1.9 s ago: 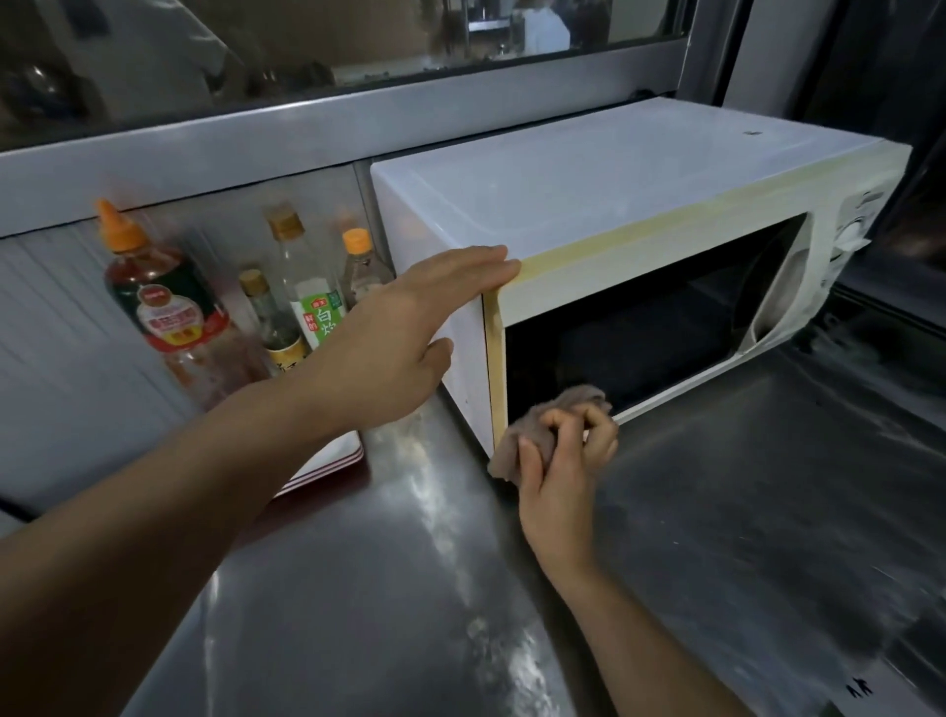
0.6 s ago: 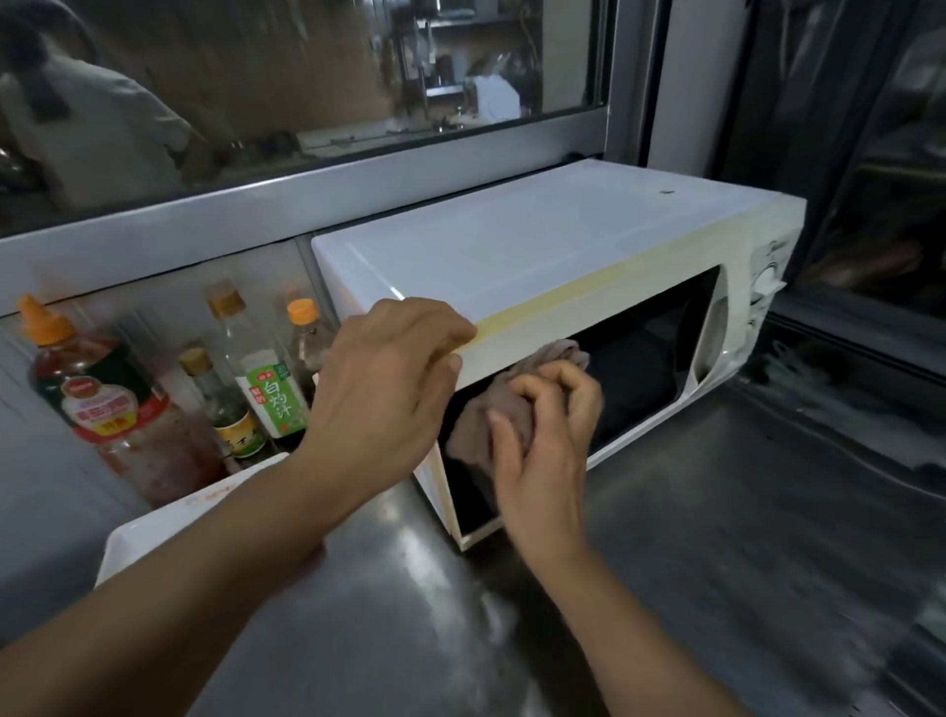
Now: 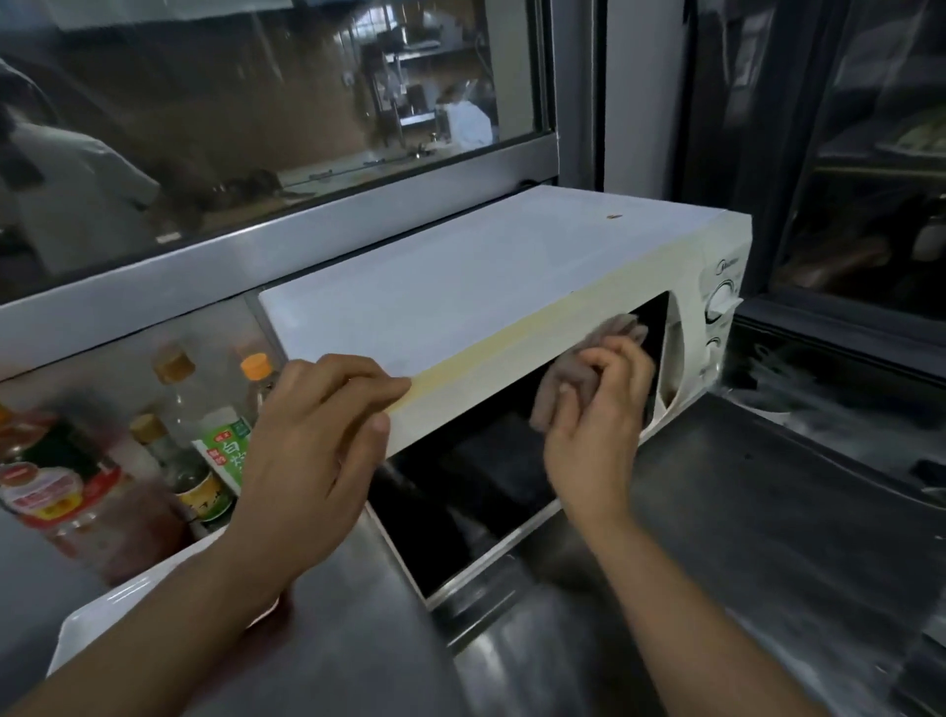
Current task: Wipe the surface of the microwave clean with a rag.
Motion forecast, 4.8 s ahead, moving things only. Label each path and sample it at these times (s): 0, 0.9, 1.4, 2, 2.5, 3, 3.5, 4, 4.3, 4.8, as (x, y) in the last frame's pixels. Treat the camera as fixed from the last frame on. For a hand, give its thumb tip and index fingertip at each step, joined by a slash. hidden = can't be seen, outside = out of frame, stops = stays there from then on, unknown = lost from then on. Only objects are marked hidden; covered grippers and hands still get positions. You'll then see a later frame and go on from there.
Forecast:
brown cloth rag: (576, 370) (629, 440) (576, 493) (596, 478) (563, 505) (564, 506) (470, 579) (427, 593) (379, 498) (411, 577)
left hand: (381, 402)/(406, 384) (381, 403)/(401, 375) (380, 402)/(401, 375) (376, 399)/(400, 373) (377, 401)/(401, 380) (329, 448)/(359, 399) (314, 455)/(361, 399) (304, 448)/(362, 400) (283, 450)/(348, 404) (274, 476)/(344, 407)
right hand: (573, 390)/(579, 360) (630, 457)/(637, 430) (579, 493)/(591, 477) (600, 474)/(614, 449) (566, 511)/(572, 493) (575, 502)/(578, 483) (478, 589)/(486, 572) (444, 586)/(444, 578) (372, 523)/(376, 490) (413, 570)/(410, 572)

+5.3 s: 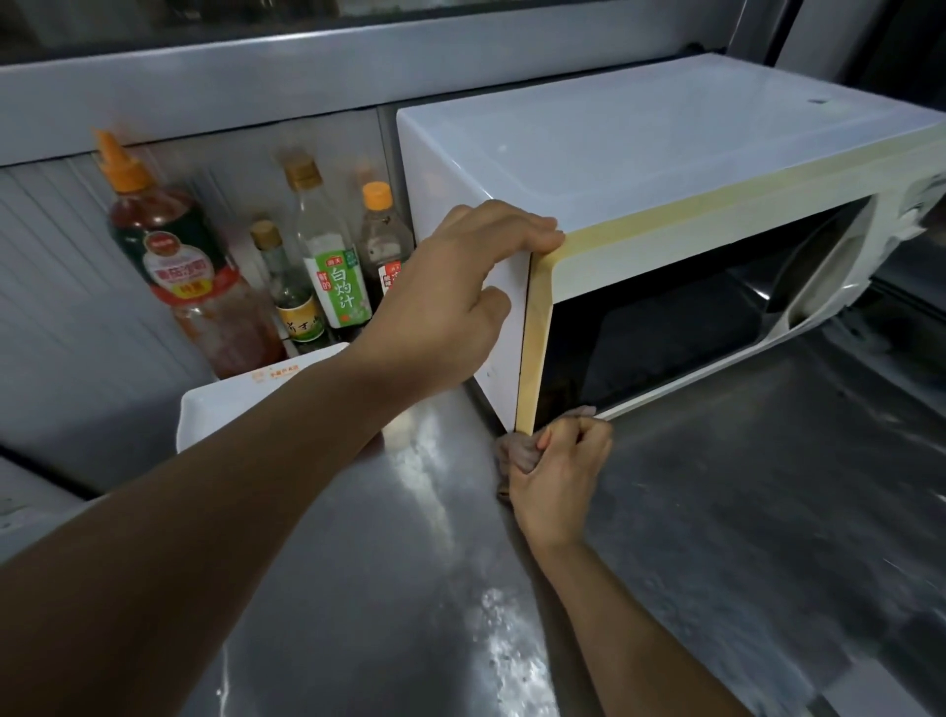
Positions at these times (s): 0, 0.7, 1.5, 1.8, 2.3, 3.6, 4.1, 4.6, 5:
brown cloth rag: (522, 449) (654, 417) (736, 292) (598, 267) (521, 216) (515, 340) (478, 258) (469, 245) (461, 160)
left hand: (474, 301)/(549, 236) (488, 302)/(549, 237) (400, 327)/(430, 191) (260, 309)/(325, 189) (206, 259)/(277, 166) (403, 215)/(458, 139) (387, 185)/(433, 113) (379, 185)/(431, 115) (371, 160)/(419, 104)
right hand: (530, 458)/(542, 444) (662, 411)/(653, 418) (770, 280)/(745, 211) (650, 253)/(608, 217) (574, 216)/(530, 163) (514, 418)/(479, 350) (464, 323)/(452, 271) (459, 313)/(439, 257) (452, 225)/(439, 169)

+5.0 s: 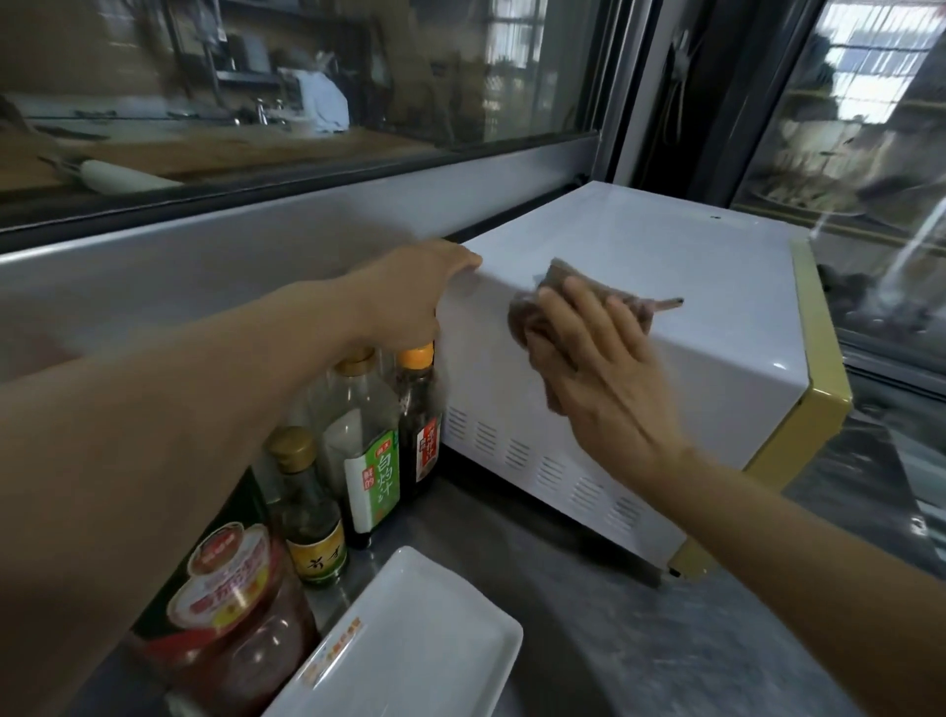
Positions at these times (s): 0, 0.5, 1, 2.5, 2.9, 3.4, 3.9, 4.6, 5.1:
brown cloth rag: (569, 303) (530, 292) (495, 302) (573, 418) (697, 406) (754, 427) (702, 543) (715, 445) (664, 478)
left hand: (434, 317)/(477, 249) (425, 322)/(472, 247) (428, 319)/(472, 251) (490, 364)/(547, 267) (512, 378)/(556, 270) (536, 395)/(583, 292) (545, 397)/(583, 293) (538, 391)/(585, 289) (477, 351)/(528, 258)
right hand: (569, 370)/(536, 315) (531, 360)/(497, 291) (495, 357)/(466, 310) (578, 488)/(533, 432) (718, 461)/(668, 393) (763, 481)/(743, 410) (682, 569)/(688, 505) (704, 501)/(681, 445) (676, 544)/(622, 485)

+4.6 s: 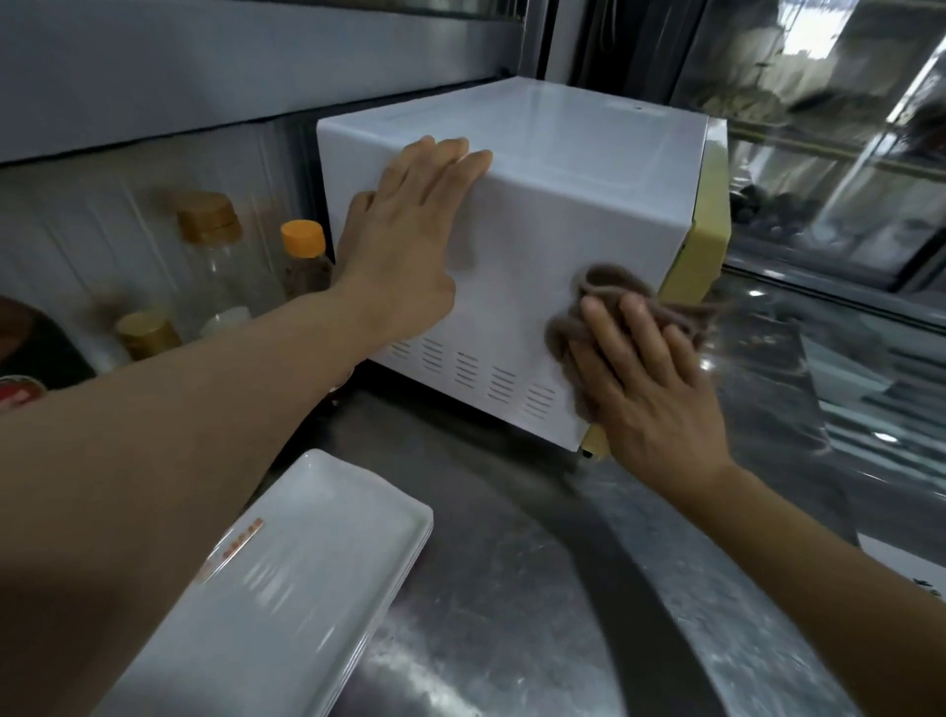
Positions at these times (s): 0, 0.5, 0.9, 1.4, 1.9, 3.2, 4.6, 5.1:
brown cloth rag: (613, 313) (570, 358) (444, 337) (400, 326) (396, 337) (570, 417) (677, 223) (647, 344)
left hand: (435, 271)/(475, 149) (367, 231)/(415, 118) (349, 238)/(415, 130) (353, 240)/(414, 129) (355, 241)/(415, 127) (401, 234)/(437, 110) (506, 281)/(567, 158) (510, 290)/(564, 162)
right hand: (605, 373)/(580, 315) (582, 420)/(529, 368) (455, 394)/(410, 350) (402, 376)/(354, 334) (410, 384)/(360, 352) (609, 473)/(539, 444) (677, 243)/(724, 173) (642, 358)/(681, 314)

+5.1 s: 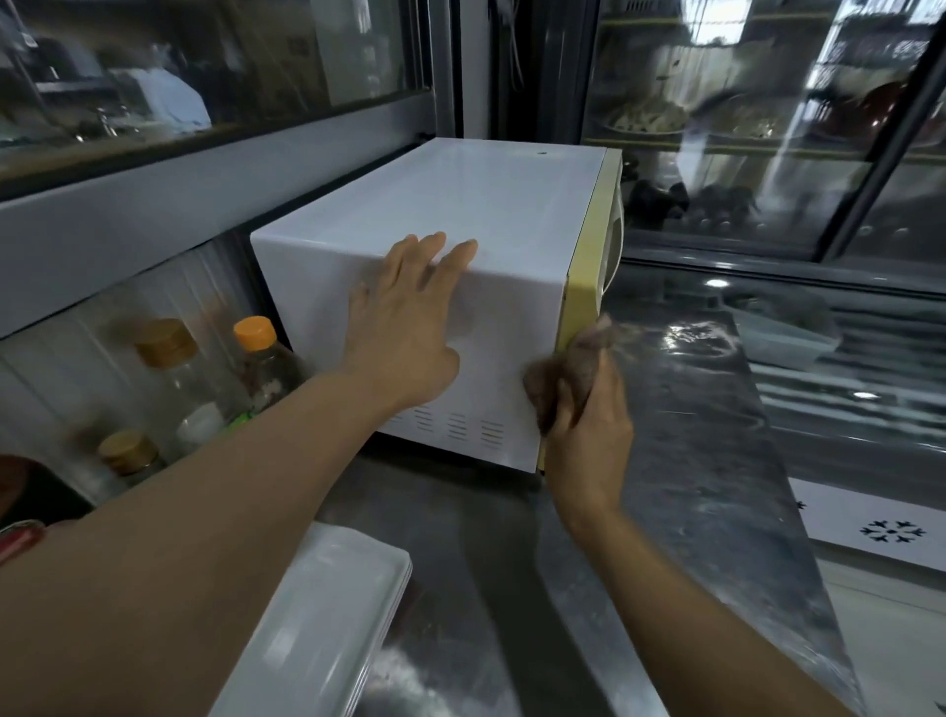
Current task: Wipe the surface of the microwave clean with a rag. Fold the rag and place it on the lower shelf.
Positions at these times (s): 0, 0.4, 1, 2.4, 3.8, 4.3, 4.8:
brown cloth rag: (568, 373) (564, 366) (554, 429) (603, 421) hidden hidden hidden
left hand: (440, 350)/(462, 238) (468, 350)/(489, 222) (487, 365)/(525, 253) (482, 365)/(519, 254) unknown
right hand: (565, 386)/(591, 342) (571, 364)/(586, 343) (555, 424)/(565, 393) (617, 424)/(605, 391) unknown

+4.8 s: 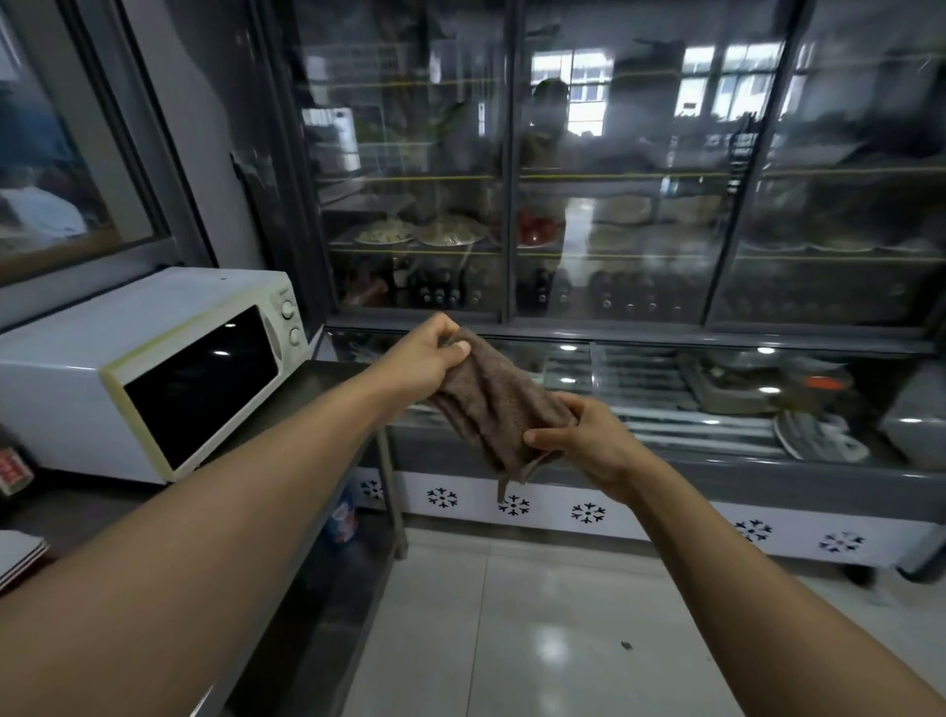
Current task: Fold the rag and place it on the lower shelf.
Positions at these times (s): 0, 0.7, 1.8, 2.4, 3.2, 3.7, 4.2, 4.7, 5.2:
brown cloth rag: (497, 405) (474, 325) (445, 390) (429, 455) (391, 536) (387, 541) (398, 506) stops
left hand: (465, 338)/(464, 348) (442, 345)/(441, 331) (432, 440)/(417, 431) (421, 502)/(402, 499) (374, 564)/(365, 560) (376, 575)/(366, 569) (404, 547)/(386, 541) (429, 498)/(405, 493) (422, 424)/(396, 421)
right hand: (523, 444)/(522, 415) (499, 351)/(492, 325) (456, 411)/(438, 403) (431, 468)/(413, 458) (385, 530)/(372, 522) (390, 545)/(374, 533) (419, 520)/(399, 512) (444, 469)/(420, 462) (440, 398)/(410, 389)

